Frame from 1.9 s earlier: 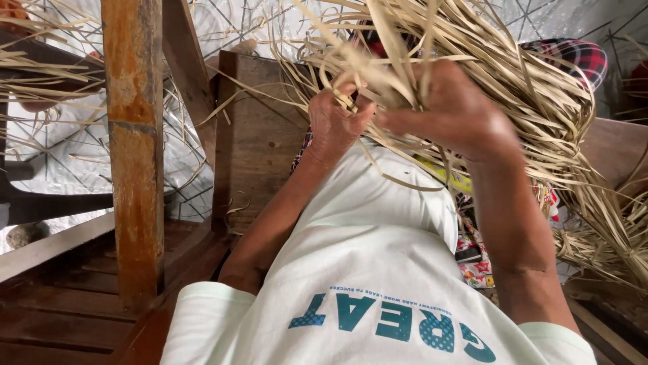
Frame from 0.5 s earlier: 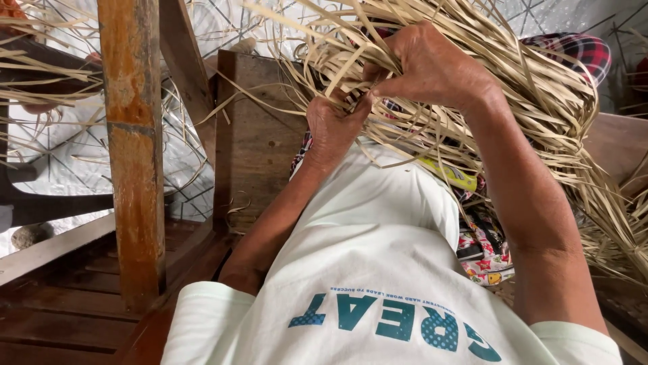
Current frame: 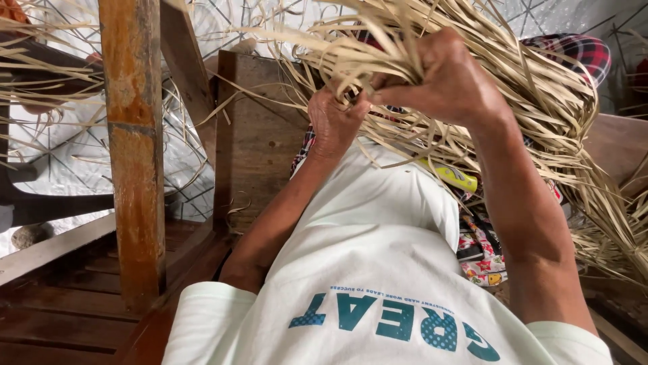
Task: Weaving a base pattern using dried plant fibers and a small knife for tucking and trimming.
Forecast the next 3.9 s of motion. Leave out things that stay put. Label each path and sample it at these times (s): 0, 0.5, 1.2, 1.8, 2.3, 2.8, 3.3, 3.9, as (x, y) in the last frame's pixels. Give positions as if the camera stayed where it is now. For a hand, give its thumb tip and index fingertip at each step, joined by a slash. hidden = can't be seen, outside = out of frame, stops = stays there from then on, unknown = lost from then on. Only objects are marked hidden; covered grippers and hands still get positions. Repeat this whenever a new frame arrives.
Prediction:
partly woven dried fiber base: (354, 91) (369, 101) (374, 99) (371, 97) (362, 88) (353, 90) (352, 90) (347, 88)
left hand: (371, 90)/(354, 89) (365, 96)/(368, 81) (359, 89)/(367, 85) (363, 93)/(364, 88) (361, 95)/(345, 111) (371, 100)/(358, 120) (370, 101)/(369, 98) (357, 93)/(353, 97)
right hand: (372, 96)/(377, 81) (387, 110)/(400, 74) (410, 125)/(413, 98) (386, 104)/(402, 119) (373, 103)/(365, 89) (353, 80)/(383, 72) (361, 76)/(369, 78) (362, 80)/(374, 80)

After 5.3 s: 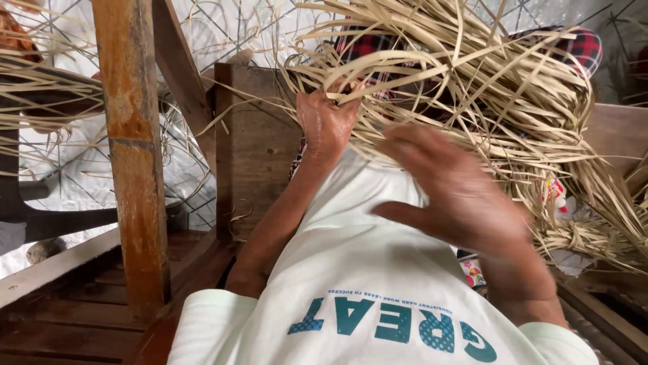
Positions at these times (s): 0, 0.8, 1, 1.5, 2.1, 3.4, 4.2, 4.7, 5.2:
partly woven dried fiber base: (354, 103) (343, 109) (338, 110) (340, 109) (342, 109) (348, 112) (348, 98) (349, 96) (339, 100)
left hand: (360, 82)/(345, 86) (287, 16)/(285, 13) (220, 5)/outside (307, 99)/(301, 108) (324, 99)/(327, 125) (312, 97)/(319, 126) (305, 69)/(303, 92) (305, 66)/(301, 100) (287, 113)/(277, 93)
right hand: (381, 202)/(388, 138) (361, 142)/(371, 84) (365, 144)/(370, 82) (364, 147)/(370, 84) (363, 147)/(367, 82) (377, 150)/(389, 126) (367, 149)/(383, 118) (356, 157)/(381, 97) (387, 133)/(381, 96)

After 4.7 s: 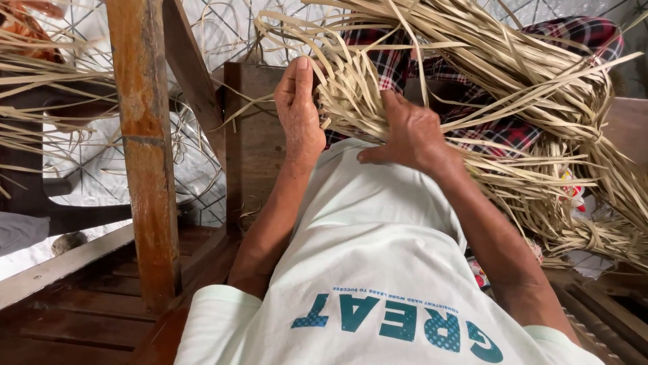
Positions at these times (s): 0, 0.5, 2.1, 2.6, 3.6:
partly woven dried fiber base: (350, 93) (342, 97) (376, 96) (377, 82) (375, 92)
left hand: (304, 64)/(302, 98) (287, 111)/(278, 92) (154, 3)/outside (337, 129)/(310, 101) (360, 58)/(339, 90)
right hand: (360, 154)/(385, 94) (390, 130)/(383, 93) (395, 139)/(391, 152) (396, 110)/(384, 132) (375, 140)/(381, 136)

